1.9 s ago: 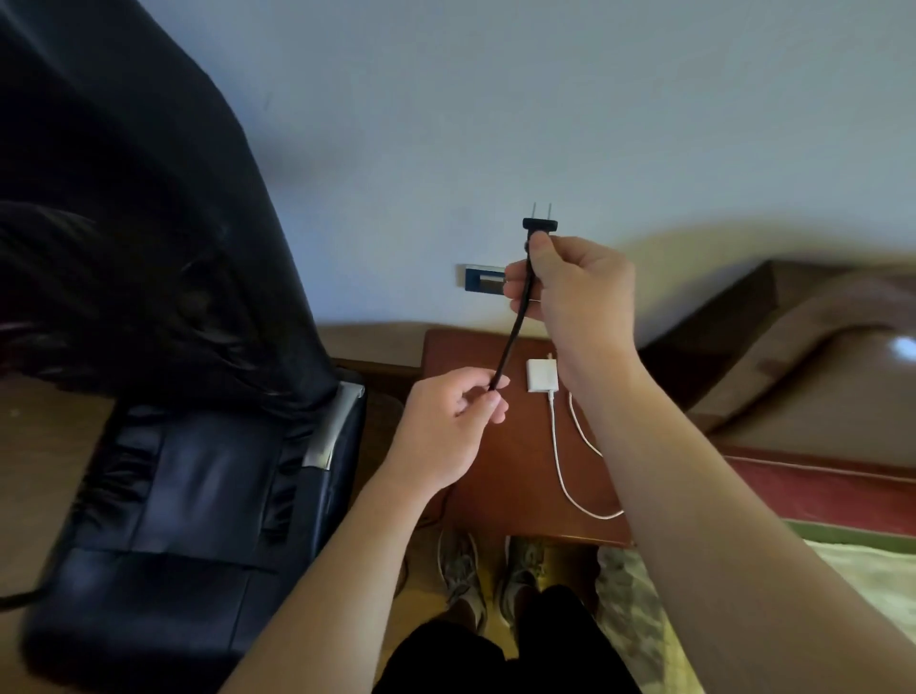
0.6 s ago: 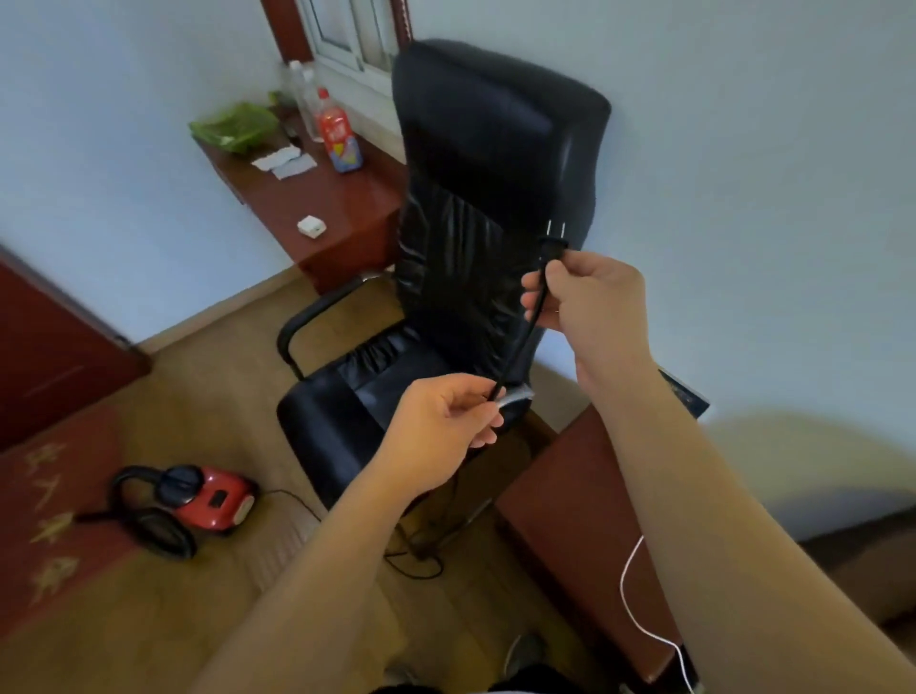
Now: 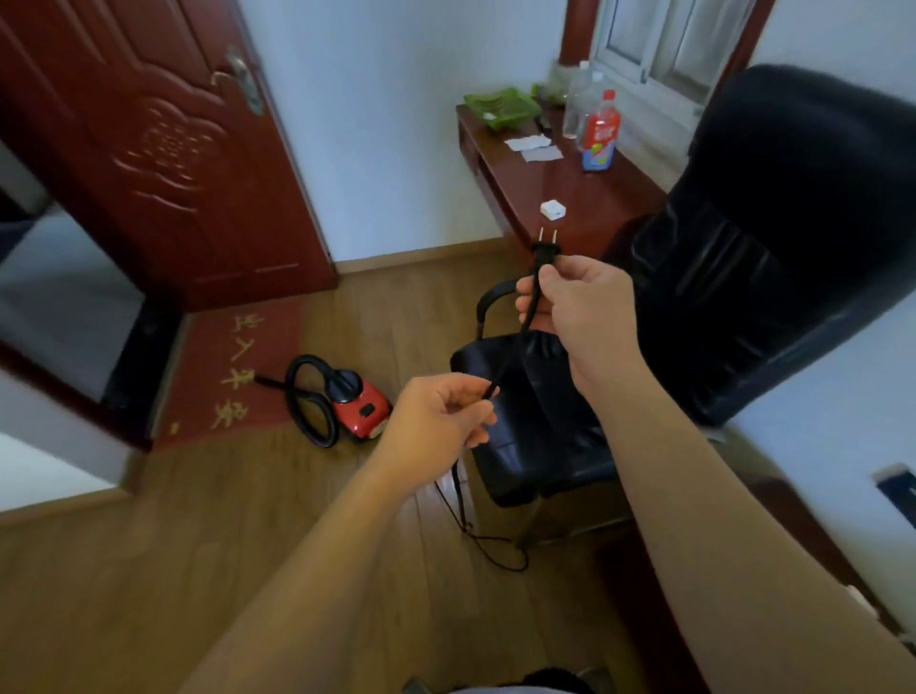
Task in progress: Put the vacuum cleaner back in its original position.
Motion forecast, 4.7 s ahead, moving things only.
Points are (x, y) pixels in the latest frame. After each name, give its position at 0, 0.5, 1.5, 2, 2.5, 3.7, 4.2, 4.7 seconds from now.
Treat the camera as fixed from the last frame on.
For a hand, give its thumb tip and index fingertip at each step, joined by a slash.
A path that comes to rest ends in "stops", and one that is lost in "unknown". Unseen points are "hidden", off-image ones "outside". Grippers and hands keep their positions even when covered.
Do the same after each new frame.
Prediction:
black power cord with plug: (532, 305) (290, 297) (264, 185) (232, 192) (267, 212) (333, 357) (341, 376) (345, 383)
left hand: (483, 406)/(497, 394) (259, 391)/(272, 379) (268, 253)/(272, 248) (243, 243)/(244, 237) (283, 249)/(284, 243) (346, 375)/(345, 369) (354, 392)/(356, 387) (359, 396)/(360, 393)
right hand: (546, 272)/(531, 268) (288, 265)/(271, 254) (258, 162)/(250, 148) (223, 171)/(221, 167) (258, 196)/(257, 195) (324, 348)/(319, 348) (331, 368)/(326, 367) (334, 375)/(331, 370)

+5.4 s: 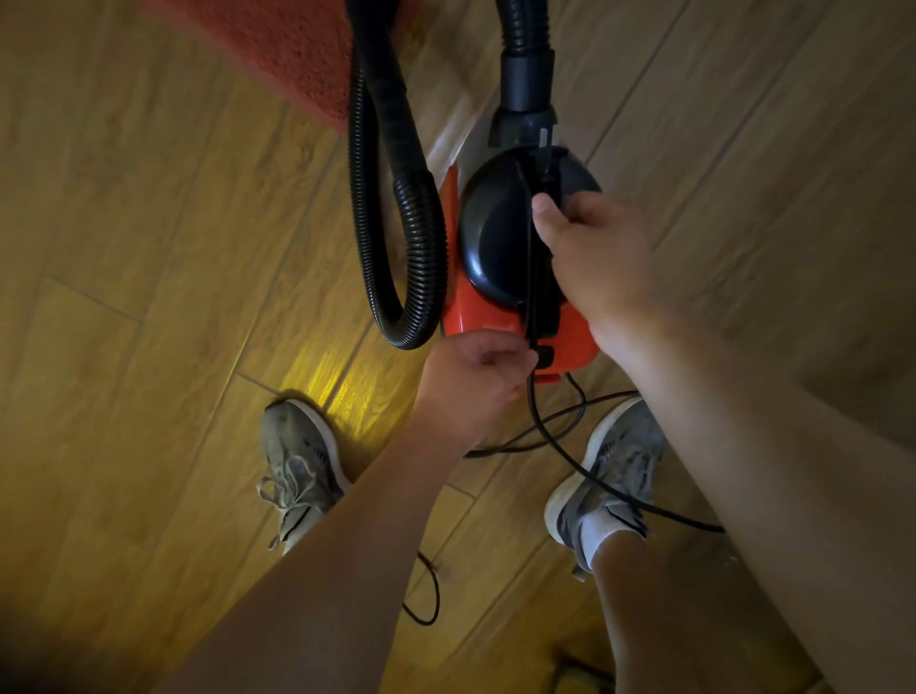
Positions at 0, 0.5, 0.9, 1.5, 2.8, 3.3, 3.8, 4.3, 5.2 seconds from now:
black vacuum hose with nozzle: (409, 172) (397, 130) (402, 128) (404, 166) hidden hidden hidden hidden hidden
left hand: (538, 357)/(540, 351) (422, 167)/(410, 161) (419, 148)/(417, 185) (425, 227)/(432, 223) unknown
right hand: (542, 190)/(536, 239) (540, 192)/(522, 264) (546, 189)/(520, 262) (543, 207)/(515, 248) unknown

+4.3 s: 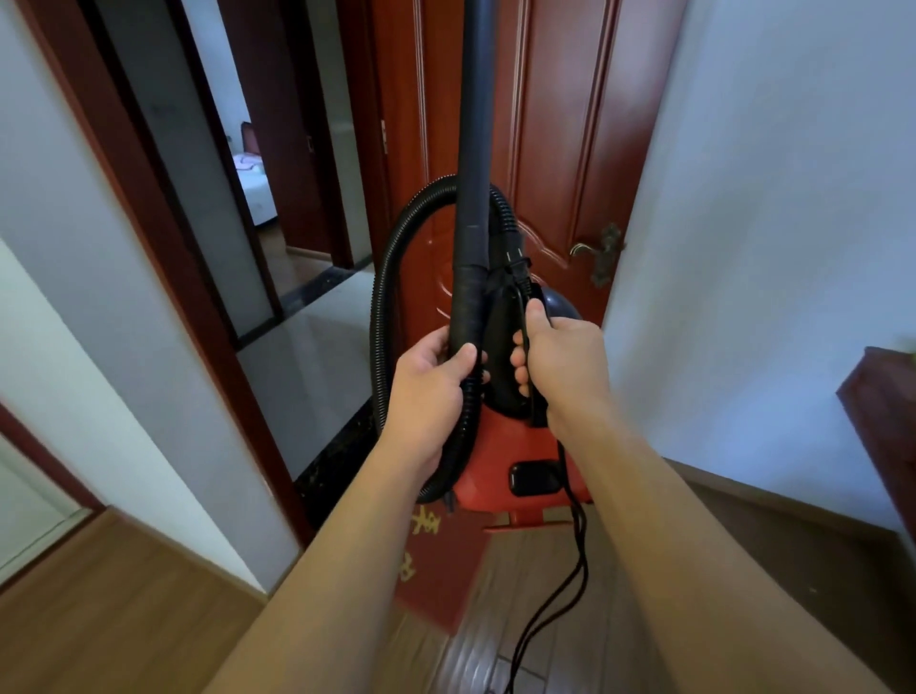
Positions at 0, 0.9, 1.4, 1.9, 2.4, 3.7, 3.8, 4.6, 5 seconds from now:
red and black vacuum cleaner: (512, 415) (383, 451) outside outside outside hidden hidden hidden hidden
black power cord with plug: (528, 332) (355, 363) outside outside outside hidden hidden hidden hidden
black vacuum hose with nozzle: (469, 286) (243, 373) outside hidden outside hidden hidden hidden hidden
left hand: (472, 347)/(488, 332) (289, 436)/(304, 409) outside outside outside unknown
right hand: (535, 300)/(511, 339) (351, 334)/(351, 384) outside outside outside unknown

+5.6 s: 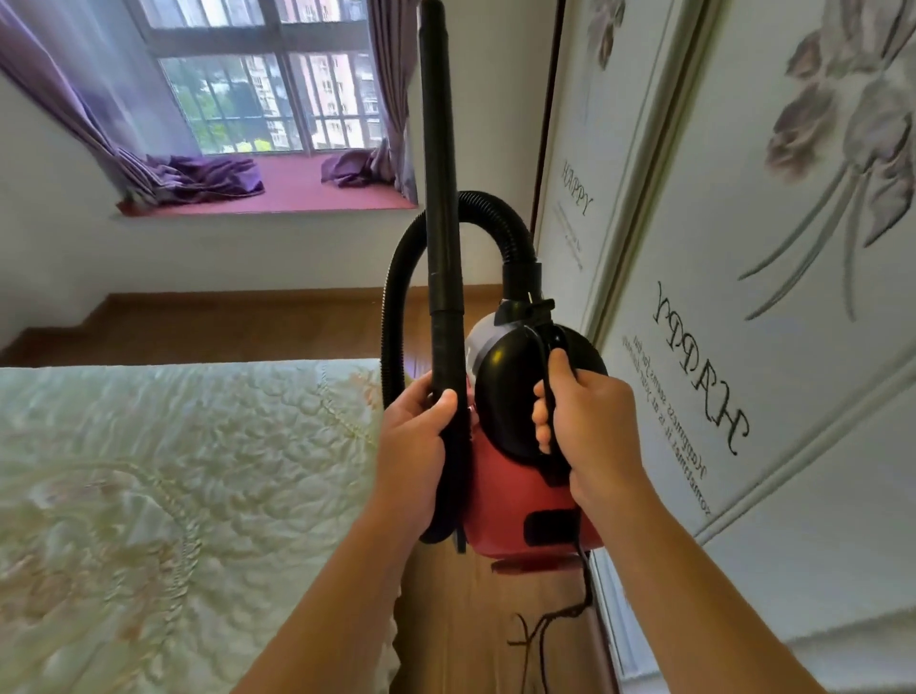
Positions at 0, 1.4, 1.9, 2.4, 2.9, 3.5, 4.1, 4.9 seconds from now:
red and black vacuum cleaner: (524, 451) (460, 184) (484, 168) (477, 175) (479, 201) (485, 243) (491, 287) (492, 306)
black power cord with plug: (548, 375) (473, 155) (494, 147) (487, 161) (488, 191) (492, 235) (496, 279) (496, 297)
black vacuum hose with nozzle: (447, 329) (433, 140) (461, 133) (461, 154) (465, 185) (473, 231) (477, 281) (478, 303)
left hand: (453, 399)/(471, 390) (434, 167)/(443, 161) (461, 157)/(470, 147) (460, 171)/(466, 165) (464, 198)/(470, 193) (472, 242)/(476, 233) (477, 289)/(481, 287) (479, 310)/(481, 310)
right hand: (556, 349)/(529, 394) (478, 147)/(466, 164) (497, 142)/(489, 154) (490, 157)/(482, 166) (490, 188)/(484, 195) (494, 234)/(488, 239) (498, 277)/(493, 282) (497, 295)/(493, 300)

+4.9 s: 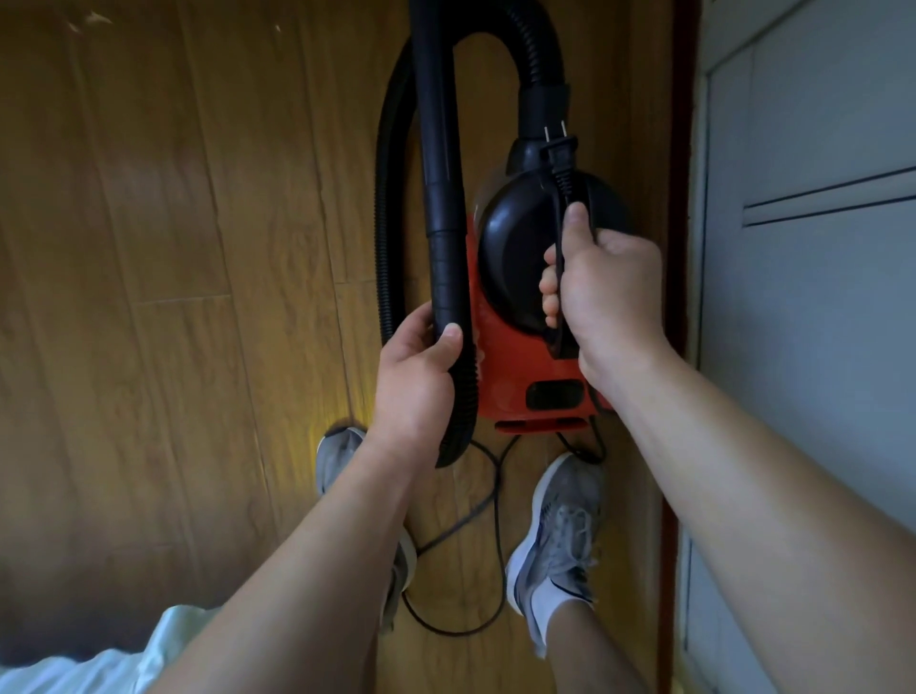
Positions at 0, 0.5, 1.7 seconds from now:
left hand: (454, 328)/(468, 306) (465, 328)/(474, 307) (485, 327)/(453, 287)
right hand: (576, 203)/(541, 259) (567, 211)/(536, 261) (589, 229)/(558, 258)

